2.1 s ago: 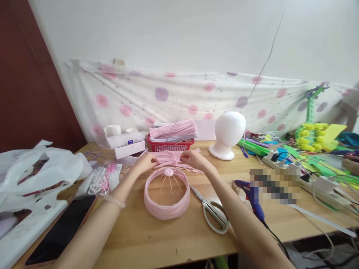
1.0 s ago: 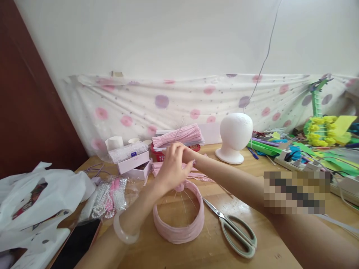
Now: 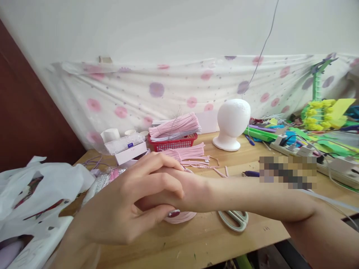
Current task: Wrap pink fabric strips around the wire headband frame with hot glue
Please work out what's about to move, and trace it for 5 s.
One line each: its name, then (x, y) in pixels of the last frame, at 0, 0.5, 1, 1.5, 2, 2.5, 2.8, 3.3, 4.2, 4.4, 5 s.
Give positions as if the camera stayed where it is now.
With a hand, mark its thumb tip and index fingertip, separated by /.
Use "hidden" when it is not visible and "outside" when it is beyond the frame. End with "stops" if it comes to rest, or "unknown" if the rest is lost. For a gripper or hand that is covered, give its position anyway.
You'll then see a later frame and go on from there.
single pink fuzzy strip: hidden hidden hidden hidden hidden (168, 142) (143, 105) (227, 219) (218, 246) (213, 241) (212, 243)
left hand: (165, 194)/(182, 197) (175, 197)/(184, 189) (159, 150)/(158, 150) (162, 160)/(160, 161) (162, 157)/(160, 154) (148, 133)/(145, 136) (111, 128)/(112, 131) (158, 217)/(155, 217) (166, 235)/(169, 243) (176, 233)/(173, 229) (180, 238)/(176, 231)

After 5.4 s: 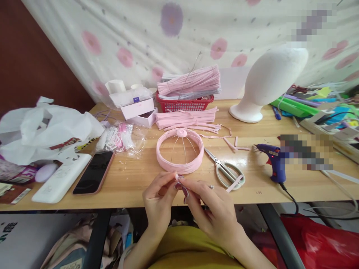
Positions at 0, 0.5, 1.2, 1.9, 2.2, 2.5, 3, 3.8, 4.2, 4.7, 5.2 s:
single pink fuzzy strip: (206, 188) (207, 189) (210, 187) (216, 192) (217, 192) (216, 193) (216, 195) (213, 186) (214, 180) (215, 184) (216, 184)
left hand: (179, 183)/(175, 176) (179, 184)/(177, 179) (179, 182)/(180, 180) (178, 183)/(180, 182) (181, 186)/(184, 185) (178, 184)/(181, 181) (180, 186)/(182, 183) (173, 182)/(176, 183) (178, 185)/(179, 185) (177, 191)/(177, 194) (174, 183)/(176, 184)
right hand: (190, 193)/(179, 183) (190, 193)/(178, 184) (190, 187)/(175, 183) (191, 186)/(181, 184) (191, 188)/(178, 186) (189, 191)/(177, 186) (189, 189)/(177, 189) (195, 183)/(188, 183) (200, 179)/(190, 181) (201, 185)/(191, 186) (199, 184)/(192, 185)

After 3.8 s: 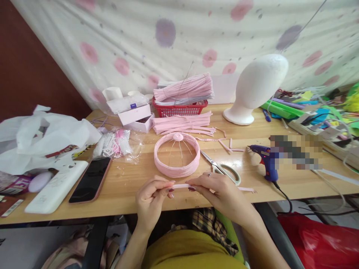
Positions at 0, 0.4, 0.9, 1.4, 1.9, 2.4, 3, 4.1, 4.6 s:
pink wrapped round wire frame: (177, 155) (177, 155) (177, 155) (177, 155) (177, 155) (177, 155) (187, 167) (173, 156) (173, 156)
single pink fuzzy strip: (210, 188) (210, 182) (212, 185) (212, 185) (213, 176) (244, 178) (249, 185) (204, 181) (206, 181)
left hand: (170, 185)/(174, 186) (176, 188)/(176, 188) (175, 194)/(175, 198) (172, 186)/(174, 187) (135, 165)/(135, 165) (135, 158)/(140, 170) (178, 176)/(181, 177) (158, 170)/(160, 165) (159, 171)/(162, 166)
right hand: (192, 185)/(185, 186) (197, 182)/(187, 184) (198, 187)/(189, 189) (196, 187)/(190, 188) (219, 175)/(212, 179) (237, 175)/(228, 170) (230, 176)/(225, 179) (187, 176)/(186, 178) (189, 175)/(188, 178)

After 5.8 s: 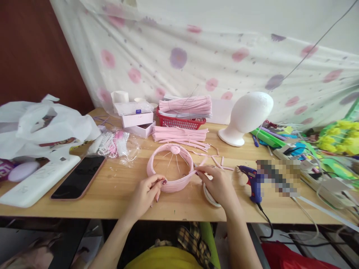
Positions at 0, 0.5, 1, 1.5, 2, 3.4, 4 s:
pink wrapped round wire frame: (171, 167) (167, 169) (162, 164) (163, 162) (169, 165) (166, 160) (166, 160)
single pink fuzzy strip: (190, 176) (185, 176) (181, 167) (181, 166) (187, 170) (191, 179) (196, 190)
left hand: (163, 180)/(166, 184) (164, 184)/(159, 187) (160, 177)/(150, 179) (158, 177)/(150, 177) (156, 175)/(157, 174) (158, 187)/(161, 185) (164, 192)/(167, 195)
right hand: (199, 172)/(193, 170) (190, 171)/(188, 161) (183, 164)/(182, 159) (183, 166)/(180, 158) (189, 168)/(188, 161) (170, 187)/(165, 187) unknown

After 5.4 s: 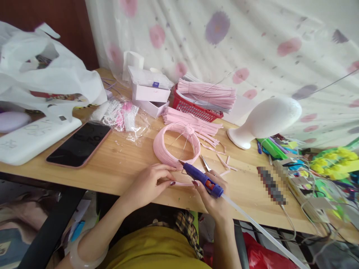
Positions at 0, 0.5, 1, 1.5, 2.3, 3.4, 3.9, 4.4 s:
single pink fuzzy strip: (194, 185) (192, 185) (192, 184) (202, 181) (201, 181) (212, 187) (207, 185) (207, 174)
blue hot glue gun: (205, 181) (206, 181) (205, 178) (252, 176) (255, 183) stops
left hand: (173, 180)/(178, 183) (172, 181)/(176, 182) (172, 182)/(176, 181) (170, 179)/(174, 182) (169, 178)/(171, 174) (186, 194)/(175, 191) (175, 180)/(170, 180) (172, 164)/(174, 157)
right hand: (193, 179)/(203, 191) (193, 180)/(204, 191) (194, 177)/(199, 185) (246, 164)/(240, 176) unknown

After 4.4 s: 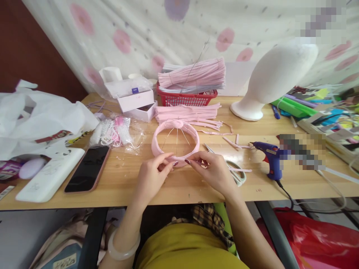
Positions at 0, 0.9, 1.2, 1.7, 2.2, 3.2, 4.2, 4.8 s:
pink wrapped round wire frame: (176, 143) (176, 142) (176, 143) (177, 142) (181, 143) (183, 143) (181, 143) (180, 149)
single pink fuzzy strip: (211, 164) (215, 165) (216, 166) (218, 165) (223, 162) (224, 161) (222, 154) (219, 165)
left hand: (172, 164)/(174, 155) (180, 161)/(178, 158) (180, 160)/(177, 159) (181, 160)/(179, 159) (185, 160)/(181, 159) (187, 159)/(183, 159) (187, 162)/(183, 162) (180, 168)/(177, 167)
right hand: (189, 160)/(188, 163) (192, 163)/(191, 167) (194, 163)/(193, 168) (195, 163)/(193, 167) (200, 159)/(197, 162) (202, 158)/(199, 161) (205, 152)/(202, 154) (201, 160)/(196, 162)

